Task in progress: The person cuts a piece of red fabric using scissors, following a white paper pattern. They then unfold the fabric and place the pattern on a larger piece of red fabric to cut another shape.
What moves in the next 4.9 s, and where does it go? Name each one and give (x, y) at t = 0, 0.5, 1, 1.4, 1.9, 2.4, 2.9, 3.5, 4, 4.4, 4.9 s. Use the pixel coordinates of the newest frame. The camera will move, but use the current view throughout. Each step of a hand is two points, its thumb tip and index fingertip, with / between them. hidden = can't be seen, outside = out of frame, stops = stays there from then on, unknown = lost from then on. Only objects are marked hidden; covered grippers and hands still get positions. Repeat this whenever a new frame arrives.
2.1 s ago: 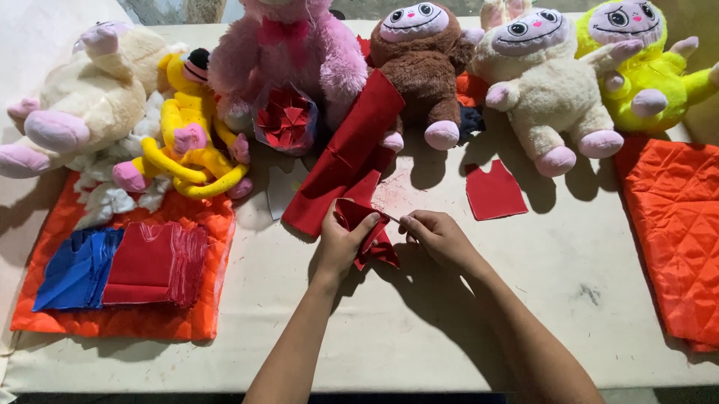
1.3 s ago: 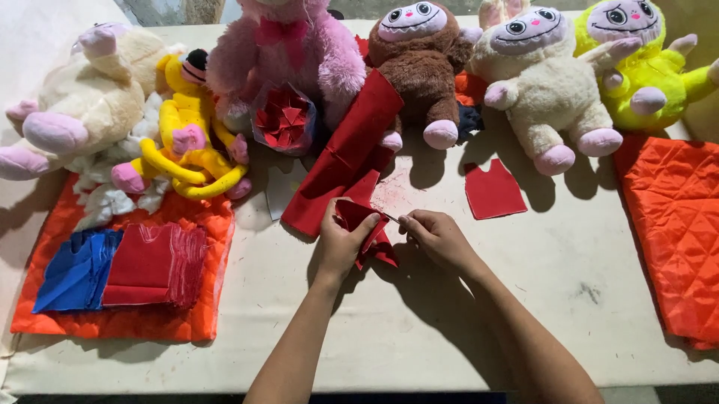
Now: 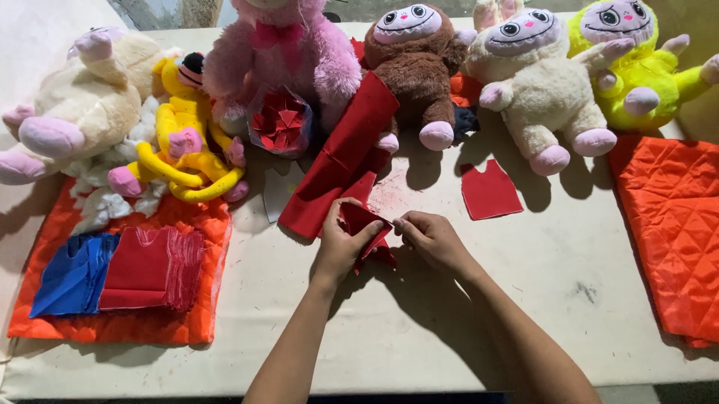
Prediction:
small red fabric piece: (366, 230) (366, 233) (371, 233) (372, 235) (373, 235) (374, 237) (374, 238) (375, 241) stops
left hand: (380, 223)/(359, 205) (379, 223)/(358, 203) (376, 218)/(368, 202) (377, 219)/(369, 201) (378, 220)/(370, 202) (379, 222)/(370, 202) (381, 226)/(372, 203) (388, 230)/(382, 203) (385, 226)/(379, 231) stops

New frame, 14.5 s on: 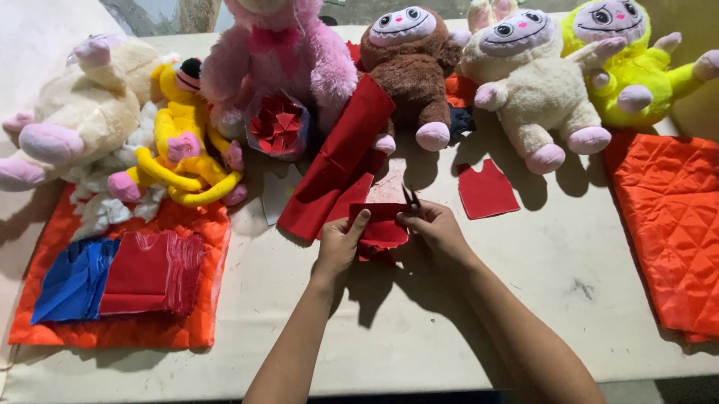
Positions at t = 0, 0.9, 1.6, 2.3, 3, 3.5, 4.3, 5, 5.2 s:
left hand: (366, 214)/(362, 239) (338, 180)/(361, 227) (383, 215)/(381, 212) (377, 216)/(392, 208) (386, 203)/(378, 189) (389, 203)/(380, 189) stops
right hand: (399, 222)/(399, 215) (395, 207)/(400, 212) (378, 222)/(386, 222) (397, 207)/(398, 203) (407, 198)/(398, 204) stops

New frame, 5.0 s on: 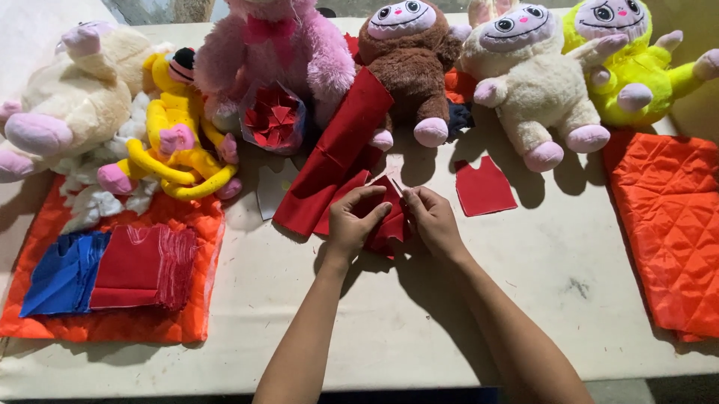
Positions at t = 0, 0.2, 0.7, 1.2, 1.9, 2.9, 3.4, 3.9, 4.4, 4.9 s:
small red fabric piece: (386, 218) (385, 219) (382, 223) (385, 223) (384, 222) (380, 219) (373, 216) stops
small thread-snip scissors: (400, 190) (397, 192) (395, 194) (396, 195) (394, 196) (399, 192) (393, 201) stops
left hand: (392, 205)/(385, 187) (389, 205)/(382, 187) (389, 214)/(384, 194) (391, 216)/(386, 197) (390, 213)/(383, 193) (388, 209)/(379, 191) (380, 204)/(365, 182) (380, 206)/(364, 181) stops

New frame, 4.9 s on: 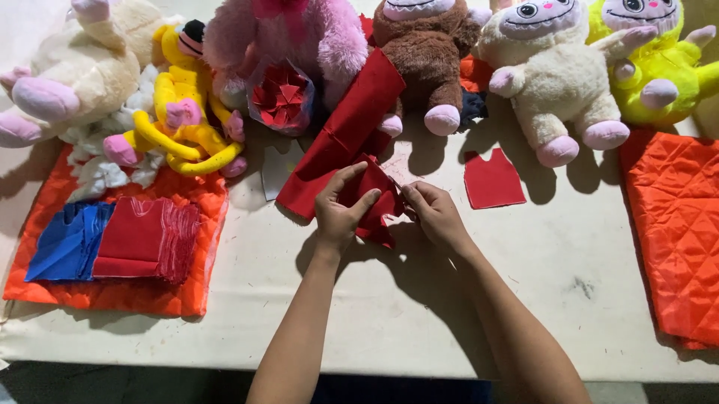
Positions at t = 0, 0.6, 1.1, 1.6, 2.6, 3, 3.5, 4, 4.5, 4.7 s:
small red fabric piece: (375, 200) (376, 201) (375, 201) (374, 199) (375, 200) (377, 200) (376, 200) (376, 200) (392, 192) (395, 213)
small thread-snip scissors: (399, 187) (400, 185) (400, 185) (398, 187) (398, 184) (402, 183) (398, 187) (412, 182) (429, 174) (423, 184)
left hand: (381, 192)/(364, 164) (383, 194)/(366, 164) (381, 193)/(365, 164) (381, 194)/(365, 163) (384, 194)/(366, 163) (388, 198)/(373, 167) (386, 197)/(370, 166) (383, 193)/(370, 165) (358, 182)/(366, 155) (358, 187)/(388, 181)
right hand: (409, 187)/(401, 203) (410, 186)/(401, 201) (411, 185)/(402, 201) (408, 186)/(400, 202) (408, 185)/(399, 201) (412, 184)/(402, 199) (409, 186)/(398, 202) (426, 176)/(406, 190) (412, 192)/(423, 191) (414, 200)/(416, 201)

